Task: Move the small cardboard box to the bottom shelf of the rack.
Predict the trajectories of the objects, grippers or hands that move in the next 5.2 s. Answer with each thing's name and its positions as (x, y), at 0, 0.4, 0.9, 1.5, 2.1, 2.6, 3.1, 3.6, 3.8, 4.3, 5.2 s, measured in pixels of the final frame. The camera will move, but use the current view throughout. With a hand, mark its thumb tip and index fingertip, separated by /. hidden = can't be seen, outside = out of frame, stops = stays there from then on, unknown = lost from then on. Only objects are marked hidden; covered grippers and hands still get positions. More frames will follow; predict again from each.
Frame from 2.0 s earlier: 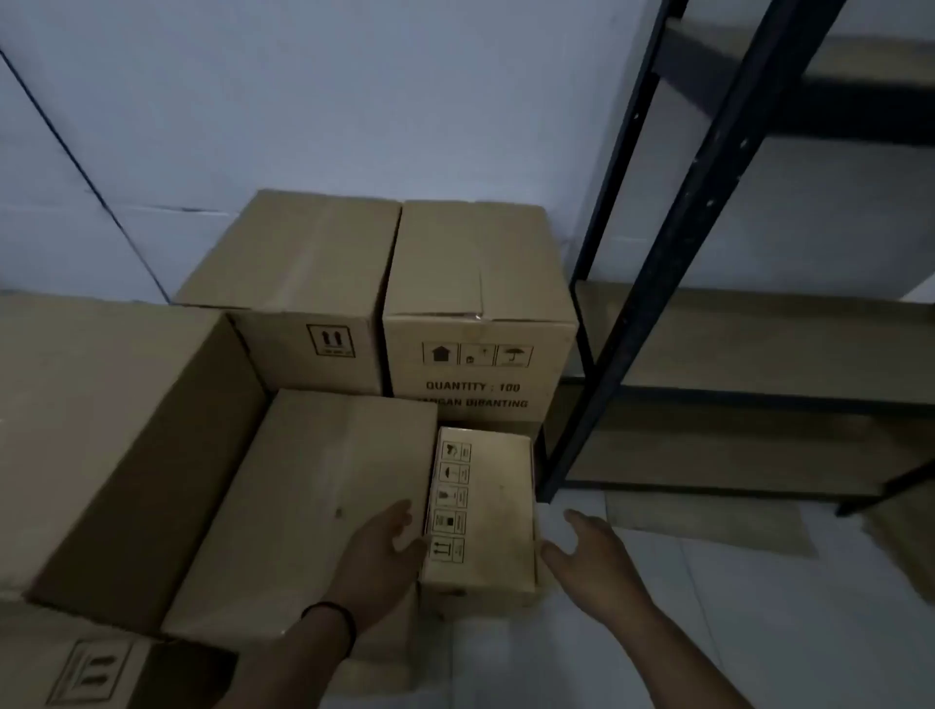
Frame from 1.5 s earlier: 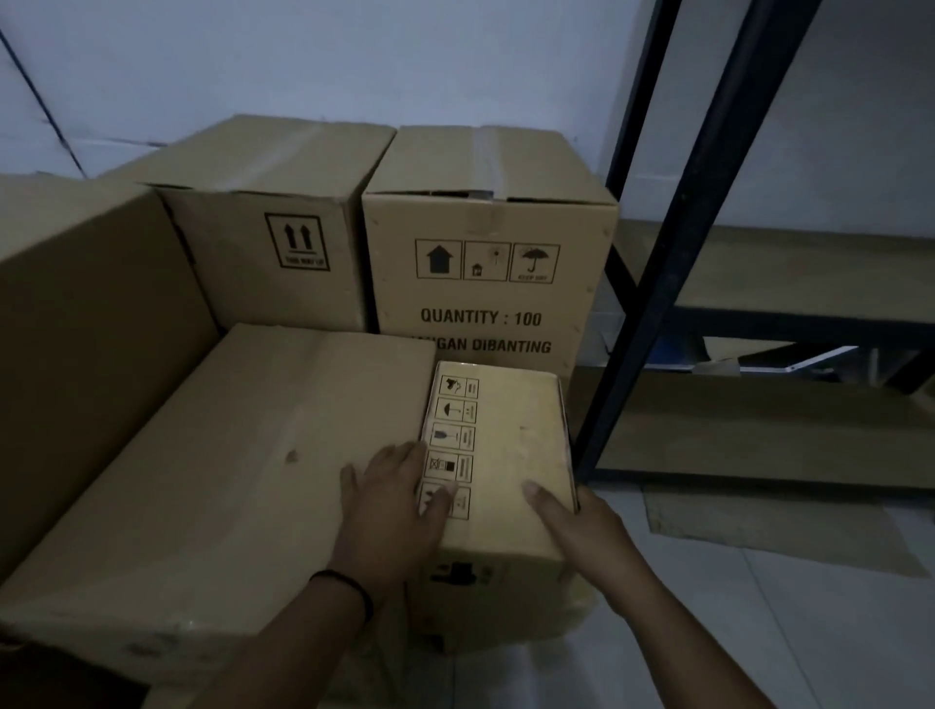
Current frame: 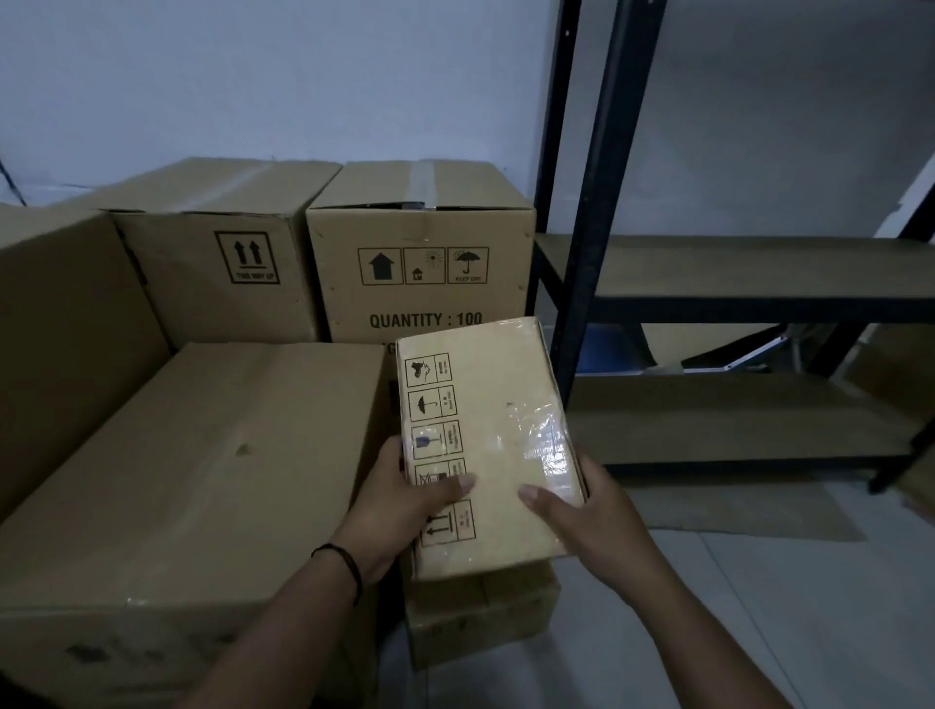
small PICO cardboard box: (488, 447) (505, 510) (521, 524) (508, 522) (521, 524) (544, 471) (564, 201) outside outside hidden hidden
left hand: (473, 484)/(440, 442) (485, 574)/(459, 525) (465, 473)/(498, 494) (470, 528)/(463, 508) (485, 515)/(478, 502) (492, 463)/(493, 451) (493, 26)/(521, 94) unknown
right hand: (522, 489)/(540, 445) (534, 578)/(572, 501) (600, 456)/(581, 476) (565, 525)/(554, 500) (554, 527)/(565, 519) (581, 482)/(589, 446) (663, 101)/(655, 104) unknown

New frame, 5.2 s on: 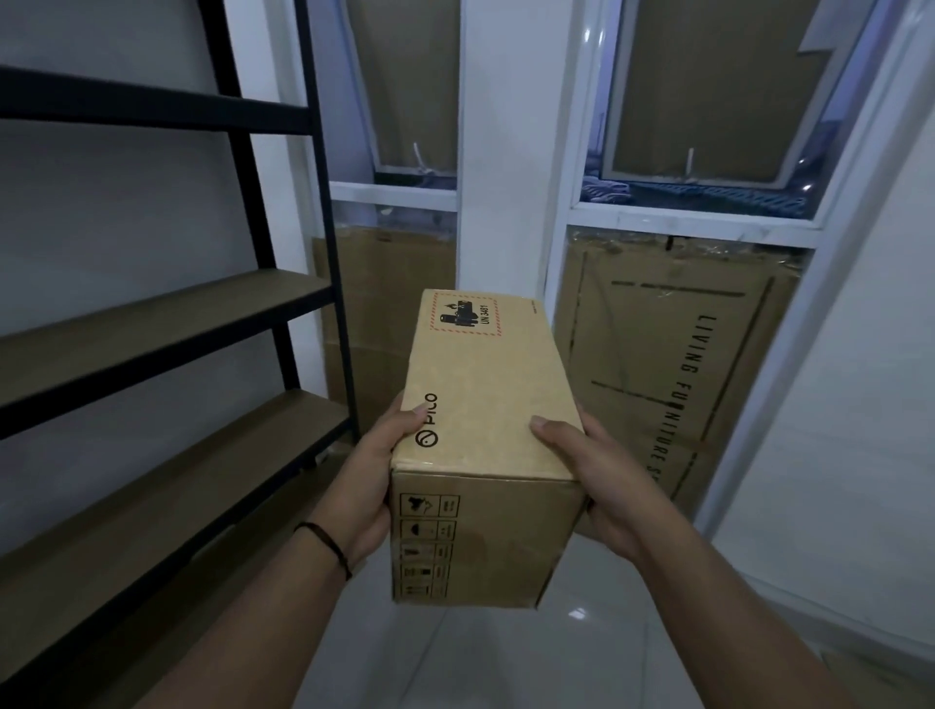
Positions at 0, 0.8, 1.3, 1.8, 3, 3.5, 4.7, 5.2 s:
small PICO cardboard box: (485, 446) (506, 338) (530, 323) (503, 330) (467, 344) (442, 395) (422, 484) (393, 486)
left hand: (431, 413)/(455, 399) (478, 314)/(488, 314) (505, 308)/(511, 305) (481, 318)/(479, 319) (458, 336)/(439, 335) (435, 391)/(417, 387) (408, 485)/(398, 479) (380, 486)/(370, 481)
right hand: (533, 419)/(529, 395) (533, 325)/(533, 315) (550, 309)/(547, 301) (517, 313)/(509, 308) (472, 330)/(458, 326) (448, 383)/(434, 376) (422, 465)/(413, 458) (396, 469)/(386, 462)

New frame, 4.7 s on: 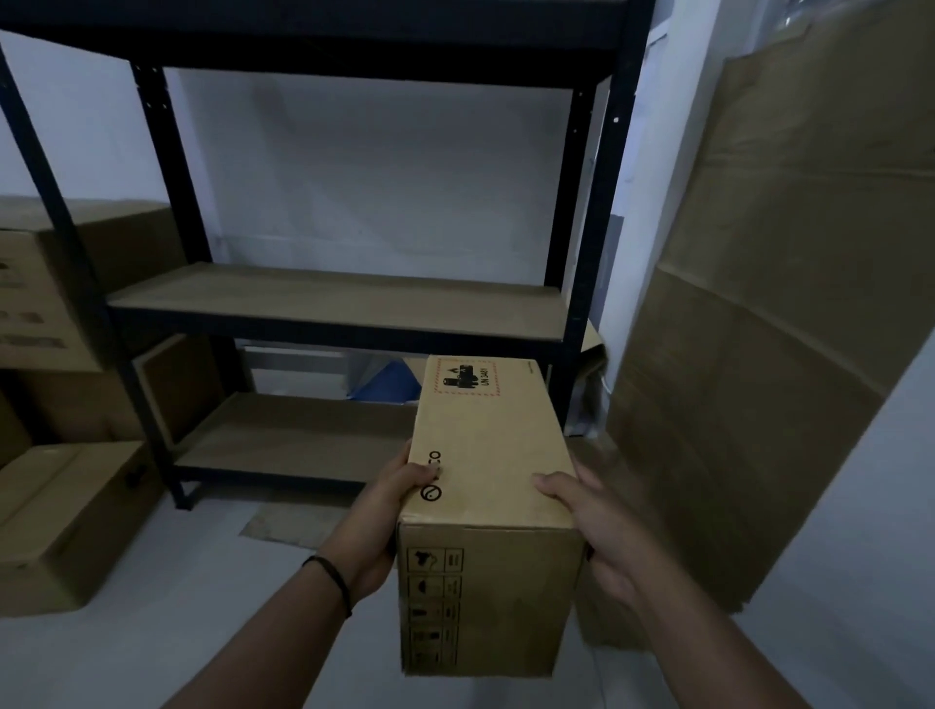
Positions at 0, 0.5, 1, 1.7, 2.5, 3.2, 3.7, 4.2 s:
small PICO cardboard box: (488, 509) (476, 474) (484, 454) (497, 444) (506, 435) (503, 428) (507, 416) (507, 413)
left hand: (440, 469)/(450, 445) (440, 440)/(452, 426) (457, 429)/(461, 416) (466, 419)/(474, 405) (494, 462)/(480, 418) (476, 437)/(459, 417) (482, 414)/(466, 401) (485, 402)/(466, 389)
right hand: (532, 476)/(531, 446) (513, 453)/(513, 428) (515, 447)/(516, 428) (525, 433)/(529, 412) (502, 472)/(531, 436) (536, 450)/(539, 432) (542, 418)/(541, 421) (537, 409)/(542, 429)

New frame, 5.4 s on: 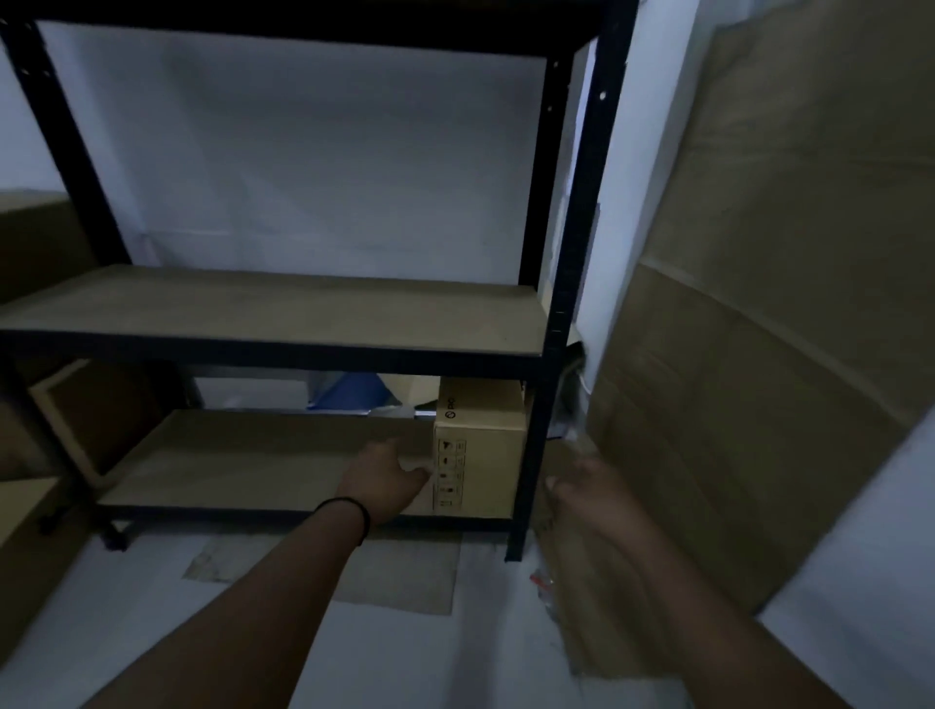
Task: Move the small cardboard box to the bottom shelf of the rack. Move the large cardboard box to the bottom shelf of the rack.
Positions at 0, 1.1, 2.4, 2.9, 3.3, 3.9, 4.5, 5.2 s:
left hand: (431, 466)/(413, 450) (421, 456)/(426, 433) unknown
right hand: (545, 474)/(550, 475) (581, 482)/(579, 485) unknown

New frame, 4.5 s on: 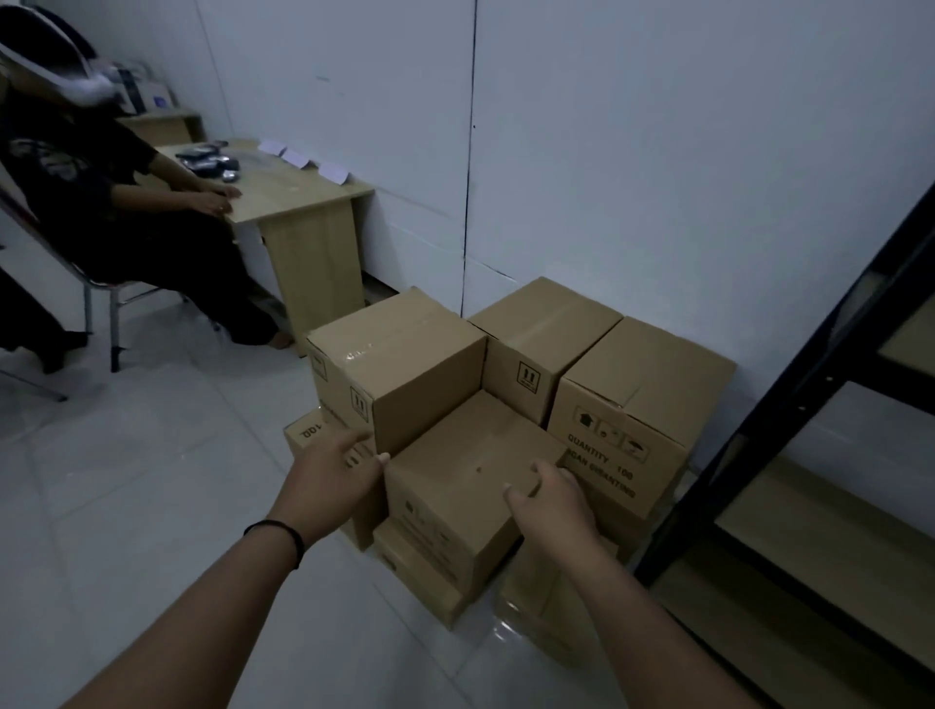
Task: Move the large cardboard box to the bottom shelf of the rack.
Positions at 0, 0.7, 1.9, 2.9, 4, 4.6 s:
large taped cardboard box: (396, 365) (396, 365) (398, 372) (395, 369) (370, 214) (369, 182)
left hand: (388, 450)/(374, 424) (350, 332)/(349, 320) (351, 308)/(350, 295) (353, 304)/(348, 318) (297, 105)/(318, 120) (311, 60)/(308, 57)
right hand: (507, 483)/(529, 462) (432, 361)/(458, 361) (407, 359)/(423, 368) (400, 345)/(414, 364) (363, 147)/(361, 154) (299, 75)/(333, 88)

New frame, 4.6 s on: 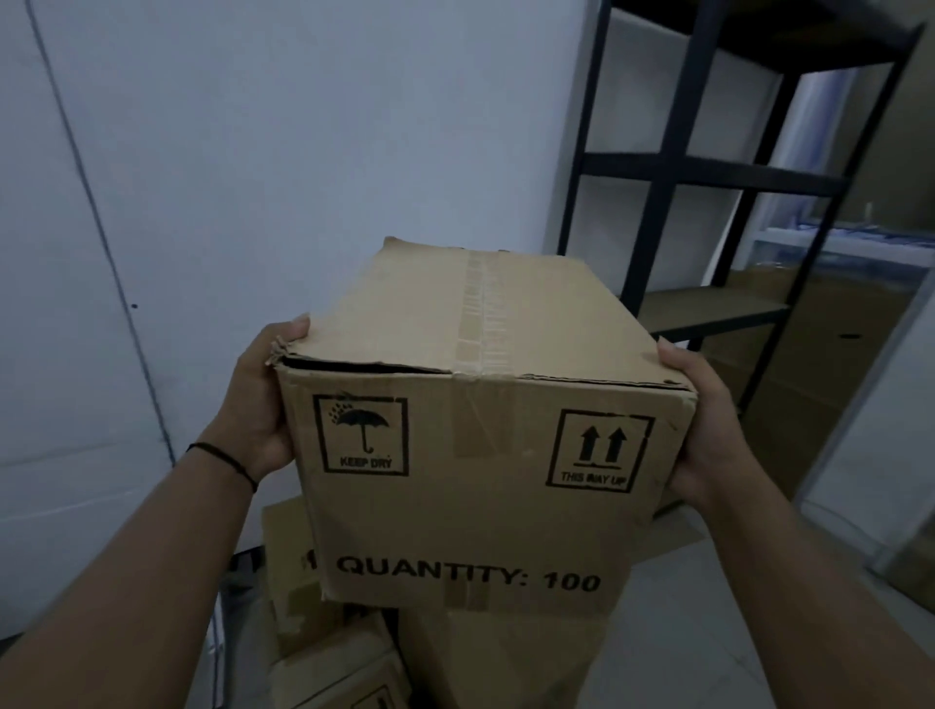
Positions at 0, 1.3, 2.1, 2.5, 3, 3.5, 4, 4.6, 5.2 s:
large taped cardboard box: (482, 424) outside outside outside outside outside outside outside outside
left hand: (309, 319)/(364, 317) outside outside outside outside outside outside outside (920, 396)/(915, 391)
right hand: (655, 343)/(604, 339) outside outside outside outside outside outside outside outside

